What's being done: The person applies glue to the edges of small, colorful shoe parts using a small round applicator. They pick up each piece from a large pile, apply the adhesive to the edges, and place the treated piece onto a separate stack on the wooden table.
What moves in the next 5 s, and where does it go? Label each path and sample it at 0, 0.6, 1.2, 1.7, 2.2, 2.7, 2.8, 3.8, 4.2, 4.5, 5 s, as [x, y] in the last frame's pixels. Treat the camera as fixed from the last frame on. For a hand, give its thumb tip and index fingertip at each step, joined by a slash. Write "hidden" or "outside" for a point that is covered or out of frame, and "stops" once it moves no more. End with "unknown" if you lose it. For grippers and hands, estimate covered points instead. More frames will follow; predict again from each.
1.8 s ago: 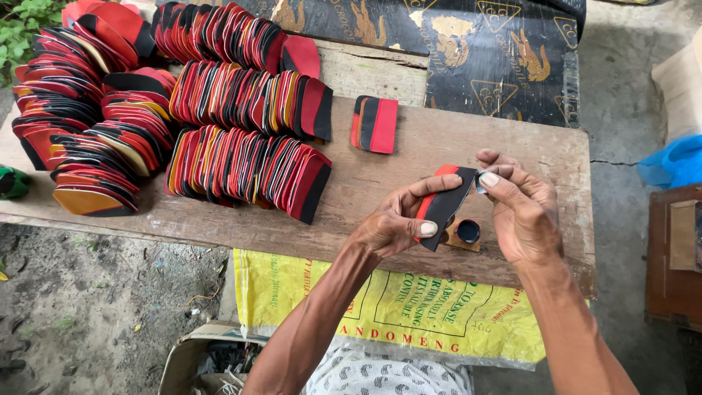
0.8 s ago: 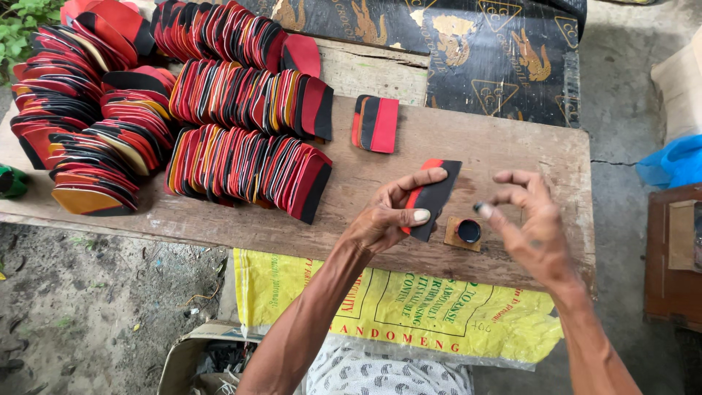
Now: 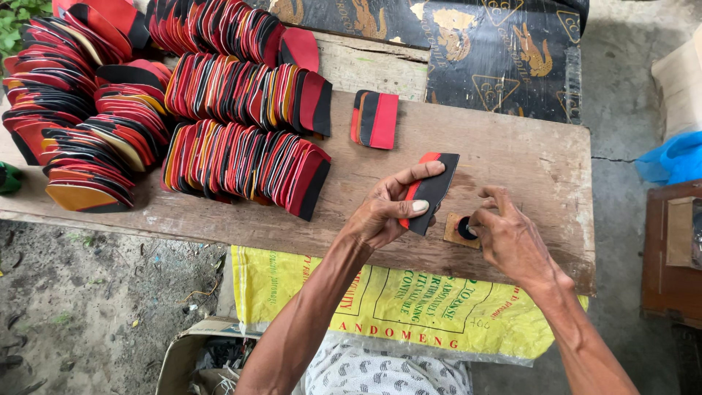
small round glue applicator: [471, 228] [486, 227] [478, 190] [482, 183] [463, 205] [467, 201] [459, 207] [450, 224] [455, 209] [466, 187] [468, 187]
black and orange-red shoe piece: [430, 192] [436, 198] [447, 201] [448, 202] [446, 196] [446, 195] [444, 194] [439, 185] [442, 193] [440, 195] [439, 198]
left hand: [424, 210]/[438, 168] [429, 218]/[444, 172] [438, 223]/[459, 174] [437, 225]/[459, 177] [437, 217]/[457, 169] [437, 214]/[455, 166] [437, 214]/[455, 166] [435, 203]/[448, 154] [436, 212]/[452, 163] [431, 217]/[450, 167] [431, 219]/[451, 170]
right hand: [484, 231]/[476, 224] [489, 229]/[493, 221] [488, 189]/[485, 185] [493, 182]/[492, 179] [470, 207]/[468, 206] [474, 201]/[471, 198] [467, 211]/[465, 209] [458, 229]/[457, 223] [461, 213]/[459, 207] [471, 191]/[473, 186] [474, 188]/[475, 186]

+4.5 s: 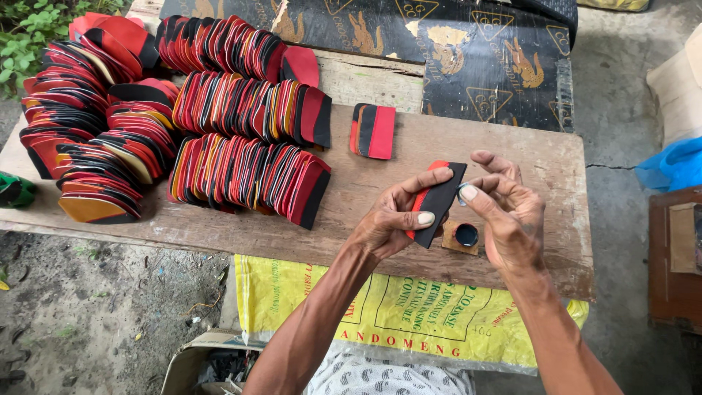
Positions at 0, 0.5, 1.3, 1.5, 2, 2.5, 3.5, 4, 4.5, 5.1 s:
small round glue applicator: [462, 194] [464, 194] [467, 187] [458, 182] [492, 206] [491, 218] [469, 234] stops
black and orange-red shoe piece: [437, 202] [436, 205] [418, 183] [432, 189] [381, 125] [388, 135] stops
crimson shoe piece with black band: [309, 191] [309, 191] [309, 191] [309, 191] [309, 191] [309, 191] [309, 191] [322, 188] [333, 185] [327, 216]
left hand: [428, 224]/[446, 175] [428, 225]/[447, 178] [408, 203]/[425, 155] [421, 209]/[439, 162] [380, 131]/[372, 101] [383, 134]/[387, 109] [296, 190]/[313, 156] [315, 185]/[333, 167] [321, 211]/[335, 178] [318, 206]/[335, 182]
right hand: [467, 197]/[469, 193] [470, 195]/[470, 193] [475, 191]/[475, 189] [467, 184]/[466, 180] [498, 210]/[500, 205] [499, 221]/[501, 217] [473, 238]/[472, 231] [472, 239]/[472, 234] stops

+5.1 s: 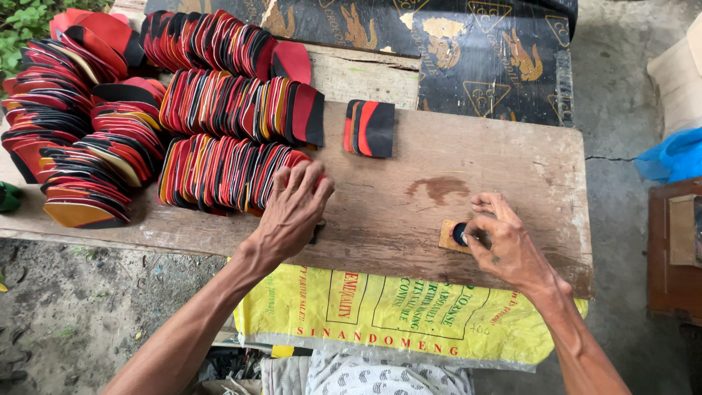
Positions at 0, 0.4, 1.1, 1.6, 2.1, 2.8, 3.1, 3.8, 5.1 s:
small round glue applicator: [464, 234] [467, 235] [473, 226] [466, 214] [467, 208] [471, 203] [479, 195] [455, 223] [465, 198]
crimson shoe piece with black band: [316, 219] [363, 222] [416, 203] [438, 209] [441, 212] [440, 217] [441, 220] [437, 209] [437, 210]
left hand: [311, 206]/[327, 181] [372, 202]/[355, 174] [412, 216]/[421, 176] [431, 228]/[445, 178] [434, 232]/[450, 182] [432, 239]/[450, 187] [433, 240]/[452, 189] [431, 228]/[447, 177] [433, 231]/[447, 180]
right hand: [468, 240]/[469, 234] [471, 240]/[473, 232] [474, 230]/[479, 223] [478, 217]/[475, 213] [476, 206]/[473, 202] [480, 204]/[477, 198] [490, 195]/[490, 192] [463, 222]/[458, 220] [472, 198]/[475, 194]

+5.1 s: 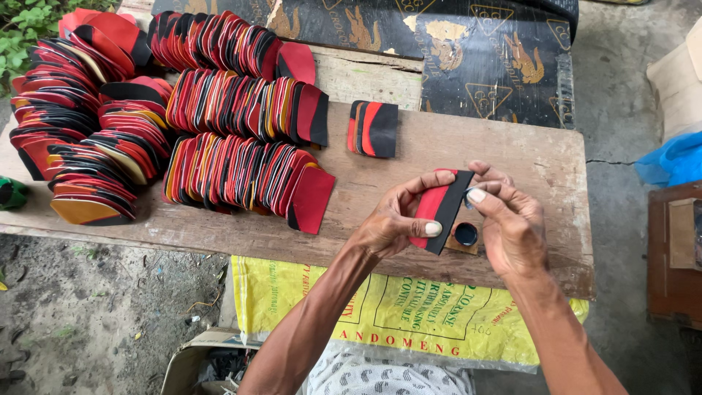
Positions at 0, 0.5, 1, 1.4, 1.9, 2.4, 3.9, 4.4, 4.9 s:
small round glue applicator: [468, 199] [495, 212] [492, 222] [470, 234] [469, 232] [470, 234] [466, 201] [485, 183] [456, 213]
crimson shoe piece with black band: [441, 210] [382, 121] [391, 129] [384, 128] stops
red shoe piece with black corner: [311, 200] [311, 200] [311, 200] [311, 200] [311, 200] [329, 195] [451, 208] [448, 219] [441, 208]
left hand: [436, 231]/[451, 180] [384, 128]/[378, 97] [380, 129]/[386, 111] [384, 124]/[382, 93] [305, 190]/[314, 165] [318, 203]/[337, 173] [435, 230]/[450, 171] [431, 240]/[457, 179] [430, 229]/[448, 167]
right hand: [476, 198]/[479, 194] [502, 215]/[506, 212] [499, 224]/[501, 220] [473, 238]/[474, 230] [474, 236]/[474, 231] [476, 241]/[477, 233] [477, 200]/[474, 195] [496, 186]/[494, 180] [465, 212]/[460, 209]

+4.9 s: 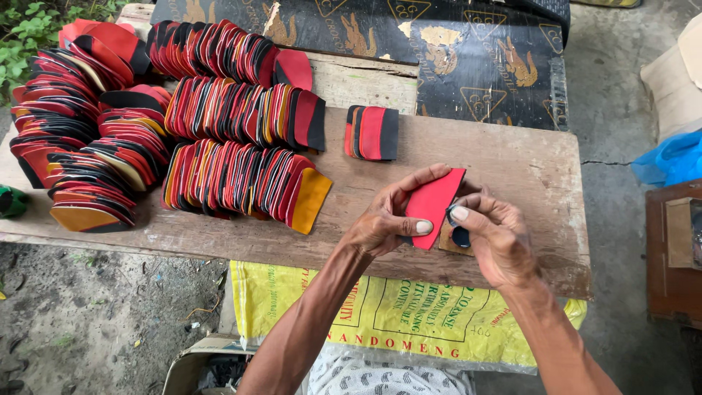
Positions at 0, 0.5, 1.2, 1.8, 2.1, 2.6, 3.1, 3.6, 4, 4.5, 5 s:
small round glue applicator: [452, 215] [456, 207] [447, 220] [447, 222] [449, 225] [465, 194] [477, 182] [477, 185] [452, 207] [496, 215] [488, 227]
red shoe piece with black corner: [433, 206] [433, 203] [428, 189] [425, 185] [424, 183] [435, 199] [435, 210] [433, 210] [430, 199] [370, 120] [389, 133]
left hand: [427, 231]/[444, 170] [430, 233]/[444, 165] [427, 225]/[437, 154] [427, 221]/[434, 151] [426, 217]/[433, 148] [429, 238]/[447, 162] [428, 249]/[451, 172] [424, 244]/[449, 173] [425, 235]/[443, 162] [379, 138]/[372, 96] [388, 136]/[385, 110]
right hand: [461, 214]/[456, 211] [467, 209]/[463, 207] [455, 226]/[451, 222] [454, 224]/[450, 223] [457, 228]/[453, 228] [475, 194]/[472, 190] [486, 182]/[487, 178] [488, 184]/[487, 180] [461, 209]/[459, 204] [504, 220]/[506, 216] [496, 230]/[500, 227]

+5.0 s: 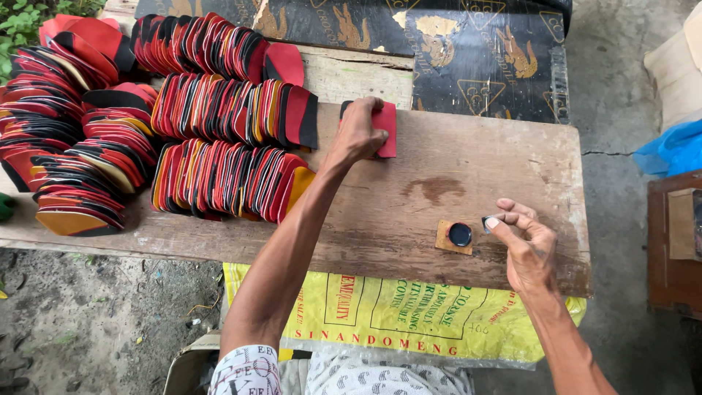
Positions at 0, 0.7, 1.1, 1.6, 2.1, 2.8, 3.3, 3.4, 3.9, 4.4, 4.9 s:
small round glue applicator: [485, 223] [463, 232] [461, 233] [464, 234] [465, 234] [471, 214] [457, 210] [456, 208] [475, 188] stops
yellow and red shoe piece: [299, 187] [299, 187] [299, 187] [320, 192] [310, 186] [418, 202] [441, 203] [440, 203] [440, 216] stops
left hand: [382, 131]/[379, 104] [345, 153]/[343, 125] [297, 182]/[303, 170] [312, 190]/[323, 153] [306, 169]/[305, 136] [421, 213]/[427, 167] [440, 212]/[448, 169] [439, 214]/[447, 169] [438, 229]/[452, 181] stops
right hand: [492, 226]/[496, 223] [467, 235]/[467, 230] [463, 239]/[463, 234] [468, 239]/[471, 232] [471, 240]/[472, 230] [478, 220]/[478, 215] [466, 214]/[462, 211] [466, 213]/[464, 210] [485, 192]/[485, 185] stops

